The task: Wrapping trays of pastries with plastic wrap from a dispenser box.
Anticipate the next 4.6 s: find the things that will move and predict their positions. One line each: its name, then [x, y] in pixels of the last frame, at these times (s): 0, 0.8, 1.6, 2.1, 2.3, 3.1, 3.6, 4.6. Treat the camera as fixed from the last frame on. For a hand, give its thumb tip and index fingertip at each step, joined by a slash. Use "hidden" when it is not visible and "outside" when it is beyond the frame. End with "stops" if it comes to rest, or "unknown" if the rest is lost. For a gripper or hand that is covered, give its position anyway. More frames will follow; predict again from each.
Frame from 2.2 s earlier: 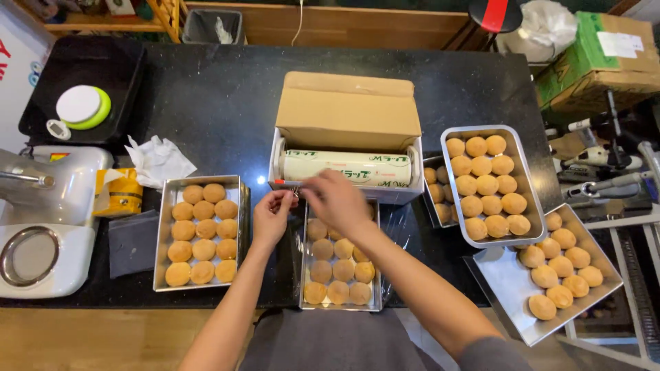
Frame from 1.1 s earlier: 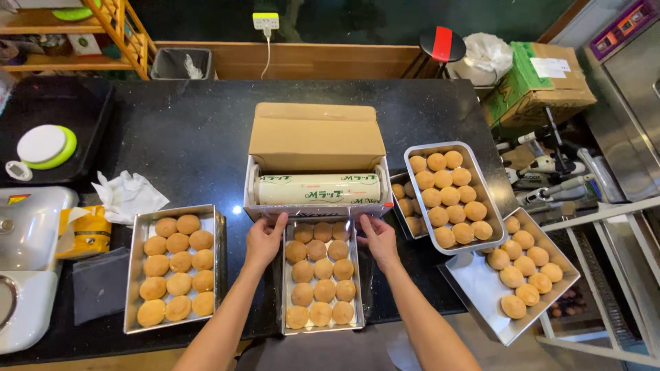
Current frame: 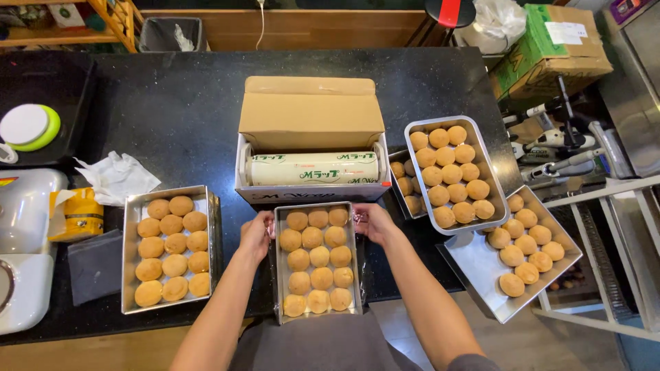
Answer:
square-cornered metal tray of pastries: [317, 262] [317, 262] [317, 262] [317, 262] [317, 262] [332, 283] [328, 298] [325, 292]
clear sheet of plastic wrap: [317, 260] [325, 246] [321, 245] [318, 249] [324, 248] [333, 256] [329, 269] [324, 270]
left hand: [270, 212]/[271, 218] [282, 220]/[280, 214] [273, 236]/[280, 214] [279, 296]/[281, 289] [282, 296]/[286, 300] [289, 295]/[292, 304] [282, 289]/[289, 294] [279, 264]/[283, 267]
right hand: [355, 204]/[352, 210] [365, 207]/[370, 199] [368, 218]/[358, 203] [365, 285]/[364, 283] [374, 285]/[368, 289] [378, 288]/[376, 298] [383, 285]/[373, 291] [369, 254]/[361, 260]

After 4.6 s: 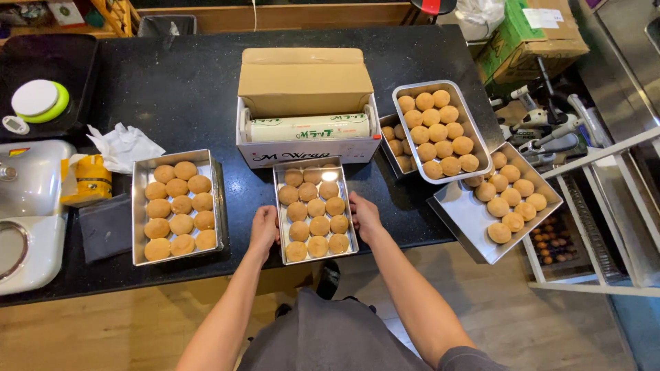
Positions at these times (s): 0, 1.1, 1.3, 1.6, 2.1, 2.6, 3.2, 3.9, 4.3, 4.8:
square-cornered metal tray of pastries: [315, 211] [316, 212] [316, 212] [313, 208] [324, 209] [332, 215] [337, 215] [335, 213] [334, 215] [323, 223]
clear sheet of plastic wrap: [315, 211] [316, 211] [316, 212] [313, 208] [324, 209] [333, 216] [338, 215] [336, 213] [334, 215] [323, 224]
left hand: [273, 207]/[277, 211] [275, 204]/[279, 210] [276, 204]/[278, 210] [275, 203]/[272, 184] [283, 205]/[283, 181] [288, 222]/[284, 199] [301, 236]/[300, 220] [304, 237]/[295, 215] [297, 235]/[296, 214] [285, 210]/[271, 198]
right hand: [354, 194]/[347, 201] [354, 183]/[350, 195] [349, 185]/[343, 191] [347, 184]/[340, 170] [366, 213]/[361, 208] [390, 236]/[387, 235] [379, 255]/[372, 254] [375, 250]/[374, 249] [397, 249]/[399, 245] [331, 197]/[345, 168]

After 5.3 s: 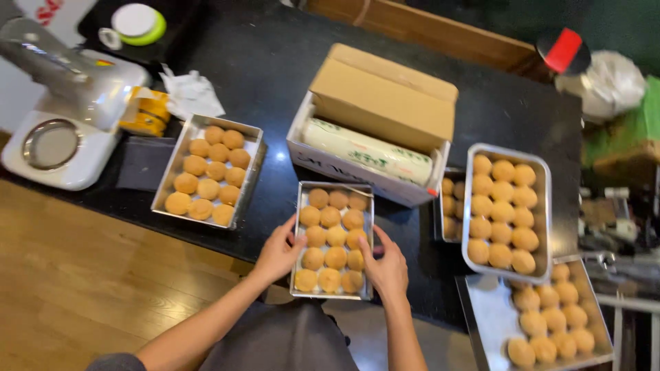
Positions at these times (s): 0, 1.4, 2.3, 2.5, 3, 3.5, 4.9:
square-cornered metal tray of pastries: [333, 240] [232, 179] [195, 161] [207, 161] [231, 165] [222, 158] [251, 132]
rounded metal tray of pastries: [507, 212] [507, 212] [507, 212] [507, 212] [507, 212] [507, 212] [497, 236]
clear sheet of plastic wrap: [333, 240] [232, 179] [195, 161] [207, 161] [231, 165] [222, 158] [251, 132]
left hand: [302, 237]/[296, 213] [229, 221]/[204, 208] [239, 225]/[231, 223] [214, 228]/[216, 245] [221, 203]/[212, 211] [202, 185]/[211, 206] [340, 148]/[325, 130]
right hand: [360, 240]/[375, 226] [244, 158]/[251, 142] [279, 221]/[283, 206] [254, 186]/[271, 162] [258, 218]/[274, 192] [364, 226]/[364, 222] [526, 258]/[528, 268]

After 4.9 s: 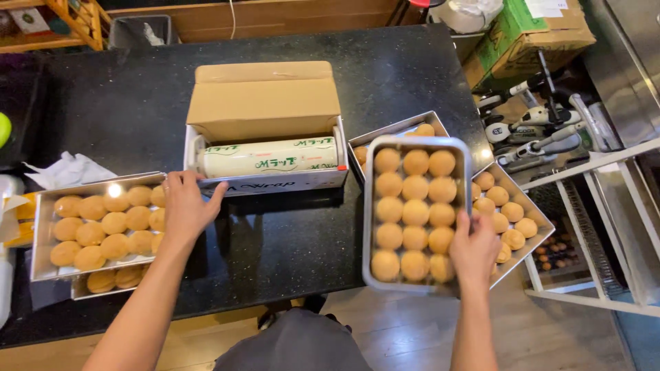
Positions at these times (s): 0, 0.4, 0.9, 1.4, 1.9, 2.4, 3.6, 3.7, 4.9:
rounded metal tray of pastries: [417, 214] [321, 261] [285, 263] [300, 283] stops
clear sheet of plastic wrap: hidden hidden hidden [282, 174] [282, 173] [282, 138] [313, 269] [309, 263] [290, 258]
left hand: [226, 187]/[200, 177] [227, 182]/[204, 175] [230, 177]/[216, 172] [234, 178]/[221, 179] [229, 175]/[229, 180] [193, 102]/[206, 111] [268, 332]/[270, 340] [266, 316]/[271, 325] [251, 195]/[259, 188]
right hand: [462, 213]/[468, 221] [365, 246]/[370, 249] [324, 248]/[334, 247] [341, 159]/[353, 165] [338, 162]/[350, 168] [367, 97]/[368, 113] [369, 310]/[370, 323] [364, 298]/[367, 313] [345, 207]/[340, 205]

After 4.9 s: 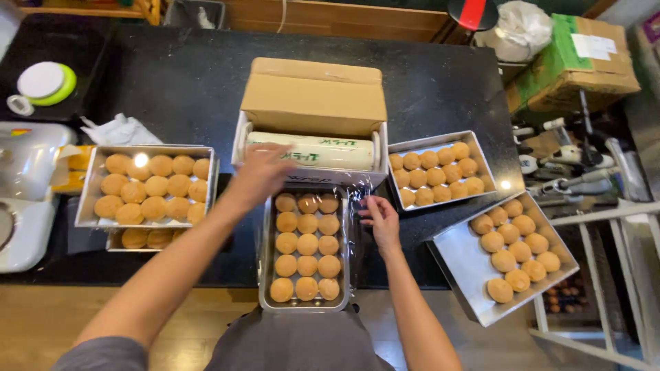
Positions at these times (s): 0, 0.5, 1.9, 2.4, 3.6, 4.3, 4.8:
rounded metal tray of pastries: [306, 248] [306, 248] [309, 253] [318, 250] [317, 249] [305, 250] [318, 237]
clear sheet of plastic wrap: [308, 242] [315, 255] [309, 253] [318, 250] [317, 249] [305, 250] [317, 238]
left hand: [284, 174]/[293, 168] [278, 192]/[278, 195] [262, 210]/[267, 206] [282, 214]/[273, 217] [271, 208]/[266, 210] [263, 222]/[265, 215] [276, 245]/[272, 247]
right hand: [371, 201]/[366, 199] [364, 198]/[356, 198] [356, 209]/[352, 200] [364, 204]/[363, 205] [369, 204]/[367, 211] [354, 235]/[345, 220] [364, 260]/[364, 262]

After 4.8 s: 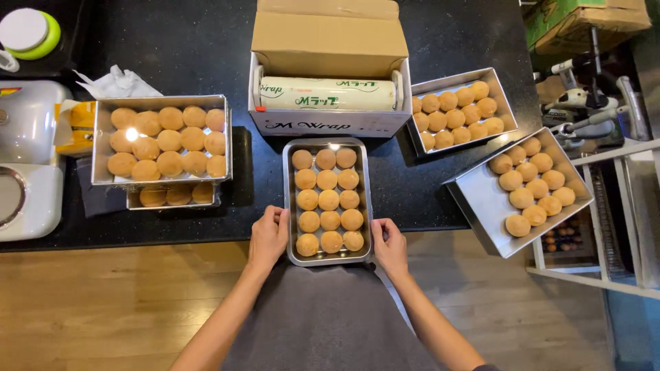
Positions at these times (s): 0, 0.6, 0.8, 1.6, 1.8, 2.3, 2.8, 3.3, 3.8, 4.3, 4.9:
rounded metal tray of pastries: [328, 201] [337, 196] [340, 193] [341, 206] [342, 201] [336, 221] [269, 257] [77, 175] [62, 169] stops
square-cornered metal tray of pastries: [460, 112] [460, 112] [460, 112] [460, 112] [460, 112] [460, 112] [460, 112] [460, 112] [460, 112] [441, 137] [385, 185]
clear sheet of plastic wrap: [328, 201] [337, 196] [340, 193] [341, 206] [342, 201] [336, 221] [269, 257] [77, 175] [62, 169] stops
left hand: [286, 211]/[282, 213] [293, 215]/[294, 217] [294, 210]/[295, 216] [300, 164]/[295, 172] [297, 178]/[294, 186] [300, 223]/[299, 236] [254, 233]/[260, 251] [70, 162]/[97, 183] [70, 161]/[58, 171] [244, 142]/[228, 133] [236, 130]/[220, 133]
right hand: [372, 222]/[372, 225] [381, 213]/[374, 217] [381, 212]/[375, 215] [380, 160]/[384, 164] [375, 148]/[376, 156] [386, 224]/[387, 237] [366, 251]/[356, 273] [185, 168]/[195, 185] [345, 181]/[350, 189] [439, 161]/[440, 170] [424, 215]/[427, 215]

